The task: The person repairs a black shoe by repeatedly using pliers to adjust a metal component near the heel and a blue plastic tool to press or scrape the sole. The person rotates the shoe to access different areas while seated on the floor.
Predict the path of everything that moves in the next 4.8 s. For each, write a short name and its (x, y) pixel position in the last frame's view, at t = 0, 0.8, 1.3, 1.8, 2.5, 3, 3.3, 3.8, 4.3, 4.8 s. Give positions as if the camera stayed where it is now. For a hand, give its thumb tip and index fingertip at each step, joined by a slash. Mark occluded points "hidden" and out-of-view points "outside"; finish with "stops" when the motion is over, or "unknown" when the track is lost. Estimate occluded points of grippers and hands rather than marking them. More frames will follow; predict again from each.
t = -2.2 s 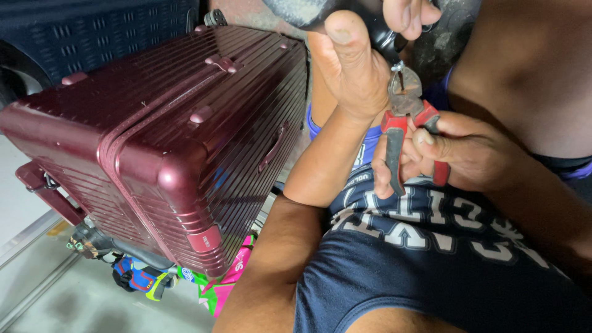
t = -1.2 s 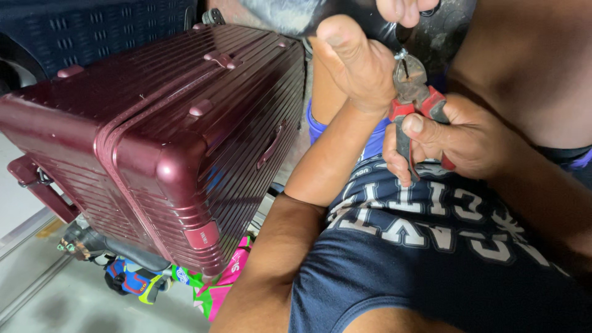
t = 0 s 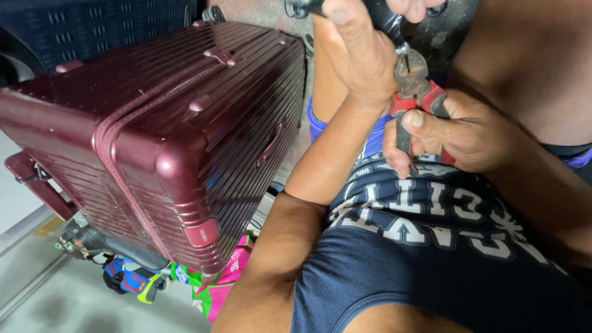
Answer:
black high-heeled shoe: (377, 13) (366, 16) (359, 17) (354, 9) (351, 13) (348, 8) (345, 11) (340, 12) (344, 12) (353, 10)
red and gray cutting pliers: (417, 105) (417, 105) (410, 111) (385, 116) (395, 110) (397, 108) (397, 109) (396, 108) (399, 112) (401, 106)
left hand: (339, 13)/(375, 0) (311, 5)/(377, 7) outside/(348, 5) (336, 12)/outside (319, 9)/outside (298, 15)/(339, 5) (285, 14)/(365, 7) (277, 11)/(364, 4) (287, 13)/(368, 5) (307, 13)/(362, 4)
right hand: (408, 115)/(398, 155) (412, 128)/(400, 158) (415, 158)/(404, 174) (400, 162)/(389, 182) (415, 138)/(397, 159) (419, 136)/(399, 159) (417, 140)/(397, 161) (413, 141)/(396, 163) (430, 127)/(409, 170) (431, 125)/(404, 162)

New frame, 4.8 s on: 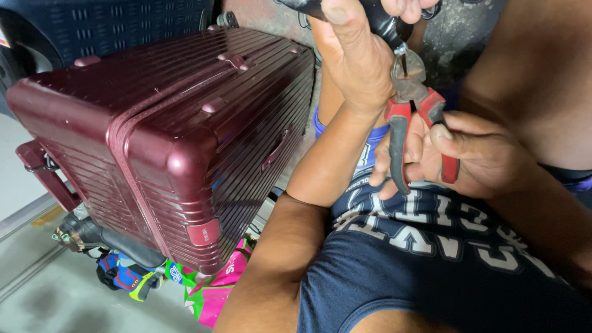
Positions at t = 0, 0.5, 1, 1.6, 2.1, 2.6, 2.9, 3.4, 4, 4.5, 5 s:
black high-heeled shoe: (375, 13) (371, 14) (364, 12) (368, 14) (368, 19) (360, 29) (353, 25) (337, 24) (350, 24) (339, 25) (328, 24)
red and gray cutting pliers: (413, 110) (418, 110) (418, 106) (412, 105) (407, 121) (385, 133) (386, 125) (397, 126) (403, 126) (400, 126) (403, 121)
left hand: (330, 12)/(384, 7) (328, 27)/(396, 16) (320, 37)/(395, 22) (336, 3)/outside outside/(350, 0) outside/(355, 12) outside/(365, 18) (281, 32)/(375, 30) (307, 23)/(374, 24) (297, 36)/(374, 27) (305, 49)/(380, 28)
right hand: (443, 130)/(413, 166) (439, 127)/(418, 154) (428, 119)/(398, 153) (425, 124)/(400, 146) (420, 165)/(410, 180) (405, 175)/(393, 194) (408, 163)/(395, 185) (422, 146)/(396, 181) (434, 144)/(406, 178) (427, 146)/(404, 179) (434, 135)/(409, 171)

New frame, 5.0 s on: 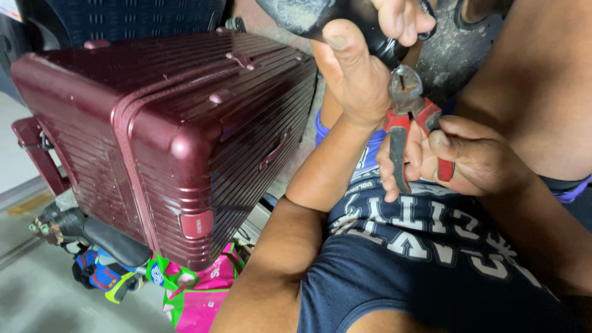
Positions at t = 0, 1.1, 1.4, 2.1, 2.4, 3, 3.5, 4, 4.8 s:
black high-heeled shoe: (353, 17) (385, 25) (378, 24) (378, 22) (379, 22) (364, 20) (348, 21) (362, 21) (385, 50)
red and gray cutting pliers: (412, 120) (414, 120) (409, 122) (416, 121) (417, 119) (420, 118) (413, 116) (415, 117) (429, 151)
left hand: (331, 37)/(399, 26) (357, 15)/outside (353, 11)/outside (333, 22)/(403, 23) (337, 29)/(405, 26) (338, 32)/(402, 24) (333, 34)/(400, 22) (327, 39)/(390, 23) outside/(378, 27)
right hand: (442, 134)/(414, 170) (431, 148)/(408, 174) (429, 146)/(409, 178) (439, 142)/(411, 175) (444, 135)/(423, 169) (444, 130)/(422, 168) (439, 127)/(411, 169) (444, 128)/(410, 168) (450, 188)/(433, 199)

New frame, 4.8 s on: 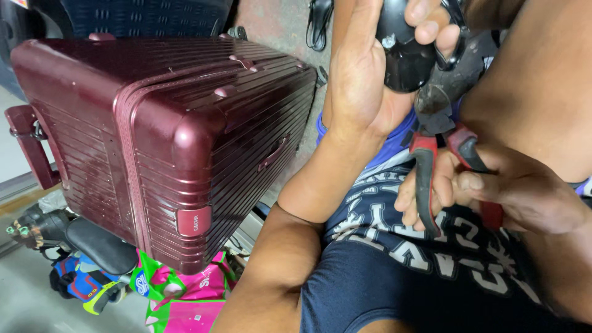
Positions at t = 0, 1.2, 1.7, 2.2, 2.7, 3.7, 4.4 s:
black high-heeled shoe: (405, 42) (408, 72) (407, 75) (409, 61) (406, 15) outside (381, 7)
red and gray cutting pliers: (442, 146) (430, 150) (428, 144) (562, 175) hidden hidden hidden
left hand: outside/(400, 18) (428, 27)/(428, 71) (434, 29)/(426, 73) (428, 5)/(429, 52) outside outside outside
right hand: (464, 181)/(444, 195) (453, 174)/(443, 202) (451, 154)/(446, 188) (477, 90)/(452, 121) (488, 80)/(465, 99) (566, 106)/(565, 108) (544, 113)/(546, 112)

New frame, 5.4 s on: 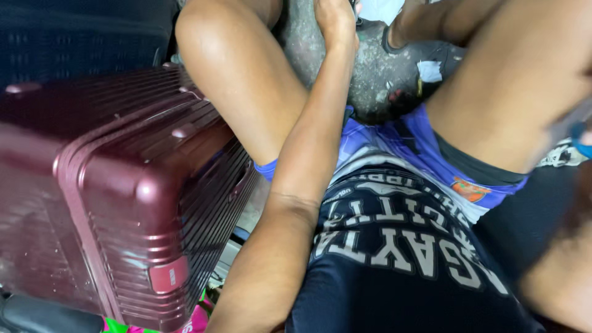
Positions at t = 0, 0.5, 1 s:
blue-handled hacksaw: (581, 137) (443, 3) outside
right hand: (572, 117)/(554, 116) (433, 19)/(432, 52) (421, 6)/(431, 36)

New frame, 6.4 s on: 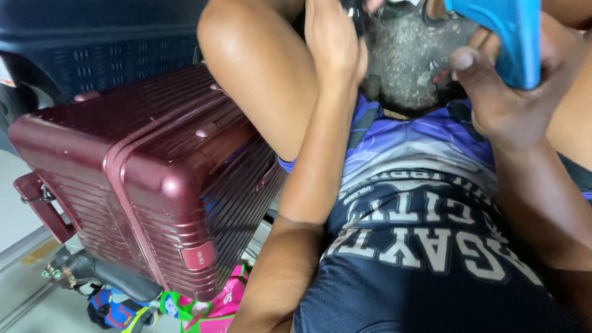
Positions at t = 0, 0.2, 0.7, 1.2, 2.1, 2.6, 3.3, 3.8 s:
black high-heeled shoe: (353, 11) (354, 19) (349, 38) (324, 21) (385, 14) outside outside outside
blue-handled hacksaw: (507, 20) (523, 30) (521, 58) (534, 32) (498, 16) outside outside outside
left hand: outside outside (323, 64)/(376, 31) (374, 78)/(343, 40) (387, 33)/outside outside outside outside
right hand: (459, 47)/(470, 75) (443, 61)/(463, 70) (404, 86)/(466, 118) (426, 59)/(482, 83) (424, 32)/(455, 34) (456, 10)/(490, 23) (482, 11)/(473, 36) (480, 7)/(471, 33)

